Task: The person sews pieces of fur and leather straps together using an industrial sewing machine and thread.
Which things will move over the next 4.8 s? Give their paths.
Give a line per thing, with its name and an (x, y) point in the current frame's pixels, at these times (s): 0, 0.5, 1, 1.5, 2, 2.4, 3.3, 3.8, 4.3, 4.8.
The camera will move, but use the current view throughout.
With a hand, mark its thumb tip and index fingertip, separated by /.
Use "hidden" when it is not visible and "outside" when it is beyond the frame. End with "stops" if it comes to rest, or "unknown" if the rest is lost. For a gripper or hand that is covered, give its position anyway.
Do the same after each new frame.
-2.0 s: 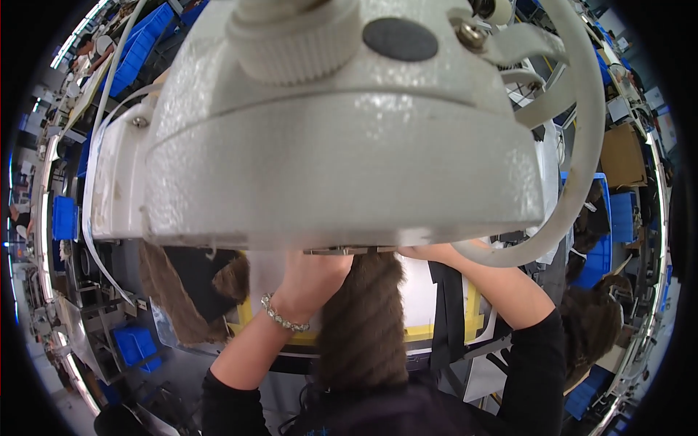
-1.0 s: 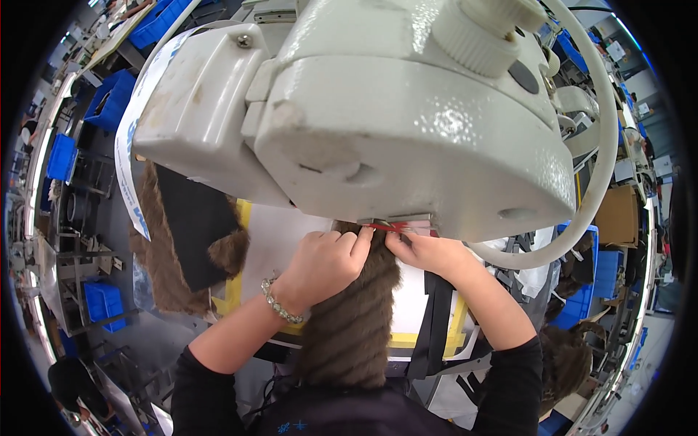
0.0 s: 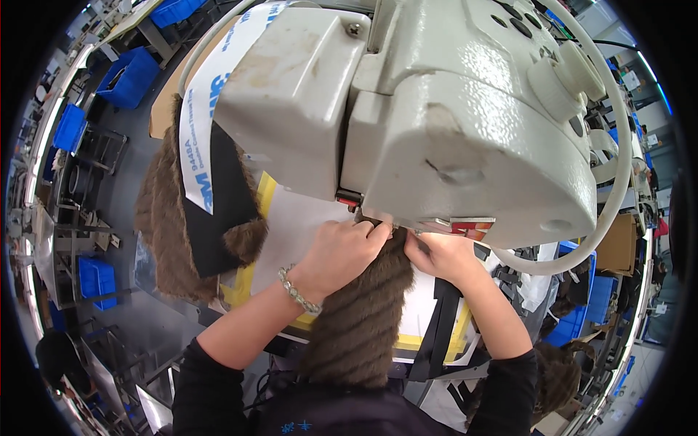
brown fur piece with black strap and D-ring: (358, 311) (361, 309) (362, 311) (369, 316) (373, 314) (375, 320) (356, 357) (367, 409) (374, 432) (374, 409)
left hand: (374, 242)/(385, 223) (373, 243)/(379, 230) (372, 243)/(380, 226) (375, 233)/(381, 223) (368, 243)/(374, 232) (369, 239)/(381, 224) (353, 314)/(342, 237) (368, 341)/(369, 252) (376, 340)/(383, 260) (369, 321)/(378, 255)
right hand: (410, 234)/(409, 231) (411, 235)/(412, 233) (413, 238)/(407, 232) (408, 235)/(406, 224) (401, 241)/(407, 235) (397, 253)/(407, 249) (374, 325)/(367, 295) (396, 331)/(403, 316) (402, 338)/(397, 332) (399, 324)/(393, 318)

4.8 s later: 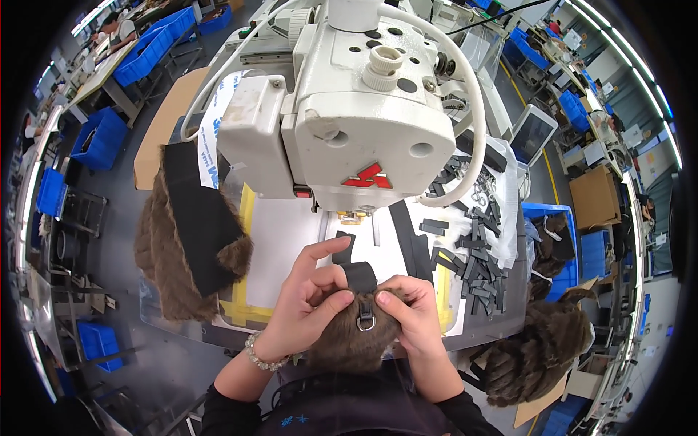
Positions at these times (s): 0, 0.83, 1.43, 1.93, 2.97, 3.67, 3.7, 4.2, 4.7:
brown fur piece with black strap and D-ring: (351, 342) (357, 355) (379, 376) (567, 373) (555, 344) stops
long black strap: (422, 267) (422, 267) (422, 267) (422, 267) (422, 267) (422, 267) (422, 267) (426, 289) (428, 273)
long black strap: hidden (421, 294) (421, 294) (421, 294) (421, 294) (421, 294) (421, 294) (414, 292) (427, 277)
left hand: (347, 297)/(341, 240) (319, 305)/(273, 266) (358, 288)/(354, 249) (405, 336)/(434, 306) (401, 358)/(414, 336) (399, 357)/(409, 338) (398, 356)/(407, 340) (388, 342)/(399, 335) (408, 314)/(412, 293)
right hand: (374, 296)/(369, 293) (362, 334)/(371, 333) (372, 368)/(390, 349) (611, 353)/(618, 340) (541, 323)/(544, 315) (420, 355)/(422, 342) (420, 355)/(422, 342) (422, 355)/(429, 340) (417, 307)/(417, 300)

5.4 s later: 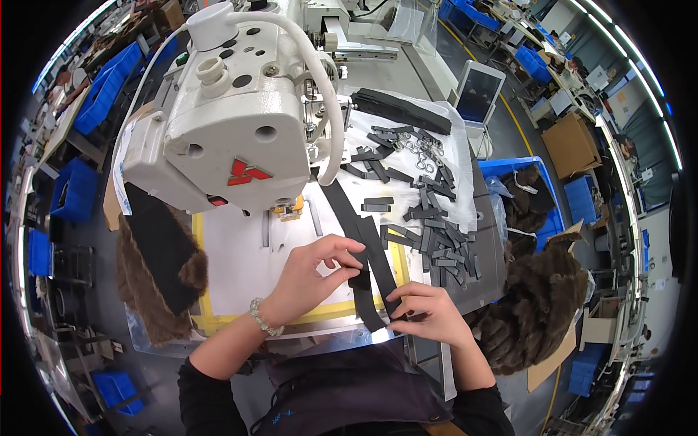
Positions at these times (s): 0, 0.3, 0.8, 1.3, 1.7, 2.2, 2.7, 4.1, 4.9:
long black strap: (356, 249) (359, 256) (349, 263) (326, 239) (316, 240) (319, 247) (310, 234) hidden hidden
left hand: (353, 272)/(359, 251) (360, 288)/(372, 280) (341, 330)/(350, 323) (320, 303)/(328, 294) (312, 296)/(321, 290) (314, 291)/(324, 284) (309, 281)/(314, 273) (314, 265)/(311, 228) (316, 266)/(311, 228)
right hand: (393, 322)/(397, 313) (371, 297)/(364, 273) (358, 220)/(338, 212) (358, 211)/(343, 199) (333, 280)/(309, 266) (333, 246)/(312, 234) (343, 223)/(323, 208) (349, 229)/(329, 220) (346, 231)/(328, 222)

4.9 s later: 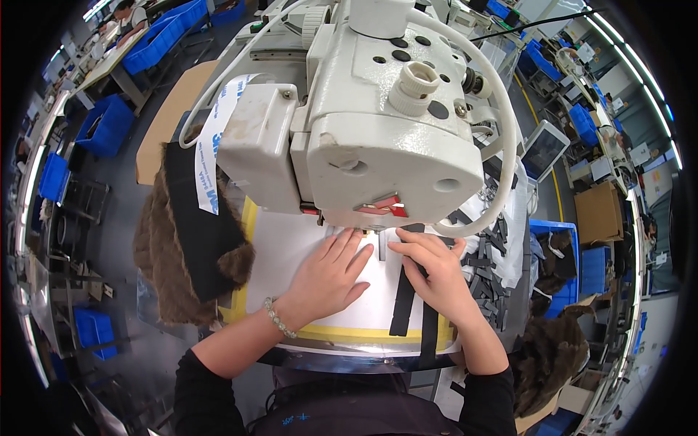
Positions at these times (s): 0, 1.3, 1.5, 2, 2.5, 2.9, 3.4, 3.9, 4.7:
brown fur piece with black backing: hidden (562, 263) (563, 261) (591, 248) (555, 327) (328, 323) (301, 325) (238, 316) (174, 283)
brown fur piece with black backing: hidden hidden hidden (589, 250) (559, 317) (334, 305) (312, 287) (341, 311) (334, 331)
left hand: (364, 284)/(371, 247) (335, 309)/(341, 294) (347, 289)/(350, 277) (330, 273)/(331, 268) (374, 360)/(395, 331) (310, 328)/(296, 293) (295, 323)/(261, 289) (200, 287)/(197, 266) (334, 343)/(373, 337)
right hand: (407, 261)/(395, 248) (525, 260)/(554, 249) (538, 254)/(555, 242) (612, 250)/(614, 249) (613, 357)/(621, 328) (392, 388)/(392, 366) (334, 314)/(317, 313) (361, 315)/(366, 322) (357, 355)/(353, 304)

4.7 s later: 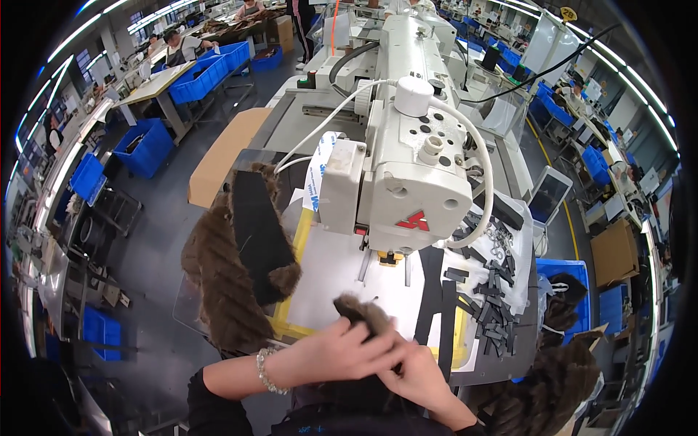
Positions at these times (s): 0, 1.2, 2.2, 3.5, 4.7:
brown fur piece with black backing: (365, 338) (375, 354) (368, 355) stops
left hand: (365, 346)/(399, 340) (353, 331)/(383, 317) (362, 322)/(381, 312) (356, 318)/(370, 300) (359, 320)/(370, 302)
right hand: (381, 364)/(383, 317) (404, 347)/(394, 307) (387, 324)/(377, 299) (385, 329)/(373, 312) (378, 325)/(377, 313)

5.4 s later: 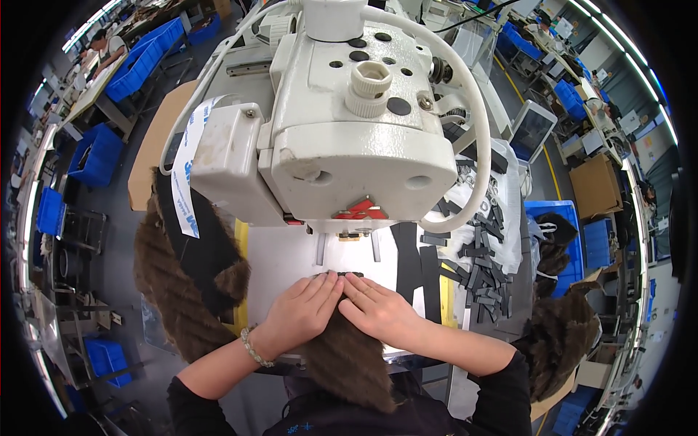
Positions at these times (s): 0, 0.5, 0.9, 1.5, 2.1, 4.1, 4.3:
brown fur piece with black backing: (347, 347) (350, 344) (351, 345) (353, 339) (358, 314) (353, 309) (353, 311)
left hand: (326, 304)/(338, 281) (325, 306)/(332, 291) (326, 301)/(328, 292) (329, 296)/(332, 288) (334, 264)/(337, 257) (323, 258)/(331, 249) (324, 260)/(331, 250)
right hand: (354, 310)/(351, 300) (359, 309)/(353, 298) (356, 310)/(354, 301) (360, 300)/(356, 291) (368, 267)/(368, 263) (374, 260)/(372, 253) (376, 260)/(374, 251)

